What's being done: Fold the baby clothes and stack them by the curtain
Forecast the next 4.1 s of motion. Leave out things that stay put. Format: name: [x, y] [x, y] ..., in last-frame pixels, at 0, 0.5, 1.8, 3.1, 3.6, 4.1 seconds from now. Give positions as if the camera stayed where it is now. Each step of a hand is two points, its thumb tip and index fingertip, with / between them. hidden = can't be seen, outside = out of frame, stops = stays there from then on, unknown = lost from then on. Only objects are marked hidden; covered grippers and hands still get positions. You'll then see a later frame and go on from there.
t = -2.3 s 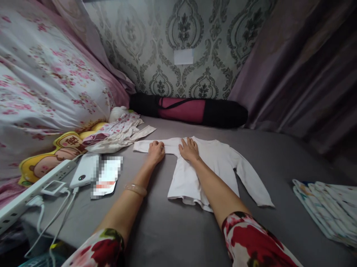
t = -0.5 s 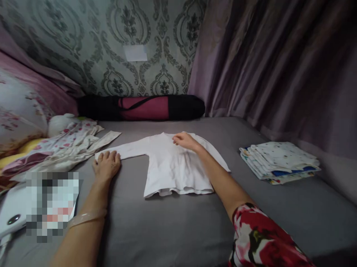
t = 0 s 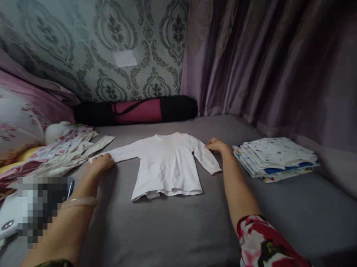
left hand: [111, 159]/[110, 158] [166, 144]/[169, 139] [197, 144]/[189, 136] [98, 191]/[97, 185] [59, 211]/[55, 211] [123, 197]/[124, 190]

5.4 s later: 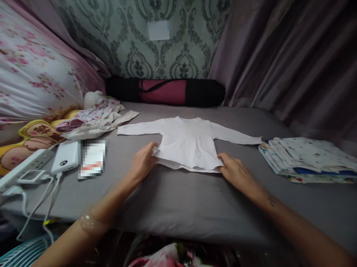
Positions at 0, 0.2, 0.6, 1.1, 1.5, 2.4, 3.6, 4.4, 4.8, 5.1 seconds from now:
left hand: [156, 157]/[159, 148] [149, 160]/[156, 153] [151, 162]/[159, 161] [166, 157]/[165, 160] [190, 149]/[187, 138] [173, 176]/[180, 165] [167, 159]/[171, 150] [158, 158]/[162, 158] [154, 160]/[155, 161] [156, 160]/[156, 160]
right hand: [221, 166]/[217, 160] [225, 166]/[219, 164] [228, 171]/[219, 173] [213, 149]/[208, 152] [192, 139]/[192, 132] [202, 187]/[191, 178] [159, 129]/[156, 128] [161, 135]/[163, 129] [162, 172]/[157, 161] [196, 164]/[188, 165]

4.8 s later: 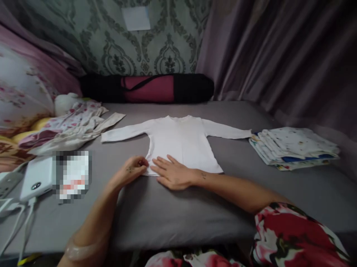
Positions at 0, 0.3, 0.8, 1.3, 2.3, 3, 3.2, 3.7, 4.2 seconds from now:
left hand: [147, 167]/[149, 167] [150, 166]/[150, 166] [210, 158]/[211, 152] [217, 168]/[214, 155] [239, 199]/[234, 171] [179, 129]/[180, 136] [182, 140]/[183, 142] [185, 147]/[184, 146] [187, 150]/[184, 143]
right hand: [157, 180]/[151, 167] [192, 167]/[184, 169] [211, 135]/[207, 135] [212, 132]/[209, 134] [185, 124]/[187, 118] [179, 154]/[178, 141] [180, 176]/[174, 160] [229, 128]/[231, 124] unknown

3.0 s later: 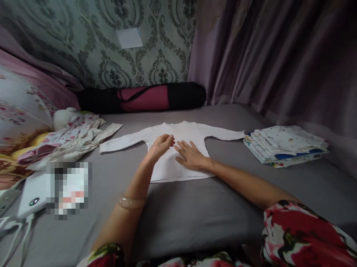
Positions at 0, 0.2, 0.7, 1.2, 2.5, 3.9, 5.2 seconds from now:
left hand: [174, 135]/[175, 141] [178, 145]/[179, 147] [181, 151]/[181, 151] [184, 154]/[180, 148] [186, 123]/[183, 123] [163, 132]/[161, 127] [164, 149]/[164, 145]
right hand: [176, 159]/[174, 147] [178, 181]/[171, 166] [222, 130]/[224, 126] unknown

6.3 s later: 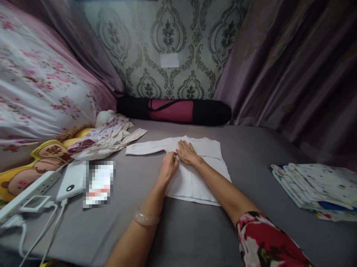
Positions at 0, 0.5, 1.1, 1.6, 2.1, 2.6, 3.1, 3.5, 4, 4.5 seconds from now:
left hand: [174, 159]/[179, 156] [151, 152]/[153, 149] [132, 148]/[125, 150] unknown
right hand: [177, 150]/[179, 143] [174, 150]/[177, 144] [169, 144]/[170, 144] [166, 147]/[169, 142] [161, 152]/[169, 139] [179, 135]/[178, 136] [204, 137]/[191, 140] [197, 146]/[194, 141] [206, 147]/[206, 139] [194, 146]/[195, 140]

